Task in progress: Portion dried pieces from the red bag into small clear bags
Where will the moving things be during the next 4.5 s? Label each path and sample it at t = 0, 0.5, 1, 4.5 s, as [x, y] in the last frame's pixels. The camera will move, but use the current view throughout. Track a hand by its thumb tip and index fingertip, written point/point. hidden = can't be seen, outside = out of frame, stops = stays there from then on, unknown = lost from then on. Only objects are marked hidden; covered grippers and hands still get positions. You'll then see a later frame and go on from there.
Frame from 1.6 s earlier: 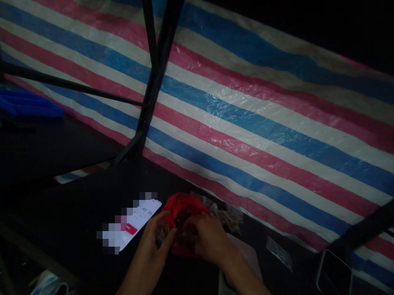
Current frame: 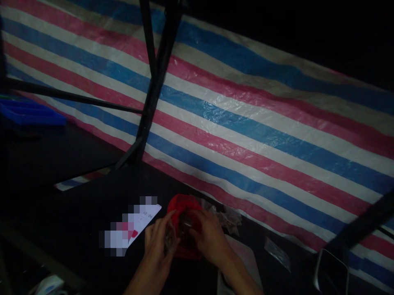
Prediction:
small clear bag of dried pieces: [169, 238] [187, 232] [239, 251] [217, 258]
left hand: [175, 235]/[174, 213] [188, 250]/[180, 217] [183, 265]/[189, 233] [194, 261]/[195, 239]
right hand: [196, 231]/[188, 213] [201, 233]/[195, 231] [251, 244]/[247, 250] [227, 238]/[222, 240]

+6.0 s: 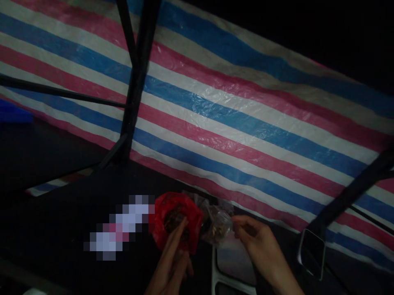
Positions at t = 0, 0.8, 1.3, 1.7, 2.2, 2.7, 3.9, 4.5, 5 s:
small clear bag of dried pieces: [218, 227] [234, 249] [234, 249] [234, 249] [233, 247] [173, 252] [169, 229] [169, 227] [162, 226]
small clear plastic scoop: [177, 217] [177, 217] [177, 217] [177, 217] [177, 217] [177, 217] [187, 217] [189, 214] [181, 211]
right hand: [230, 225]/[225, 224] [260, 240]/[254, 237] [195, 241]/[187, 215] [251, 218]/[243, 219] [244, 235]/[243, 241] [189, 223]/[182, 222] [190, 224]/[182, 211] [190, 221]/[182, 208] [184, 215]/[178, 205]

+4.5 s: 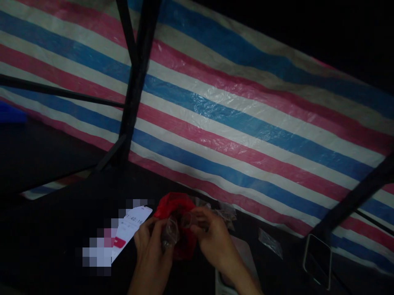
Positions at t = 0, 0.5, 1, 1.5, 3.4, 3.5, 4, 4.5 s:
small clear bag of dried pieces: [169, 234] [162, 233] [165, 234] [162, 232] [236, 251] [236, 251] [233, 255] [189, 245]
small clear plastic scoop: [190, 220] [182, 216] [177, 221] hidden [181, 218] [181, 218] [181, 218] hidden
left hand: [165, 237]/[170, 224] [161, 233]/[162, 222] [161, 237]/[166, 222] [160, 237]/[160, 220] unknown
right hand: [192, 229]/[184, 215] [186, 222]/[179, 210] [185, 226]/[173, 216] [173, 237]/[170, 227] [251, 231]/[246, 235] [249, 232]/[245, 238] [243, 234]/[239, 240] [187, 217]/[179, 224]

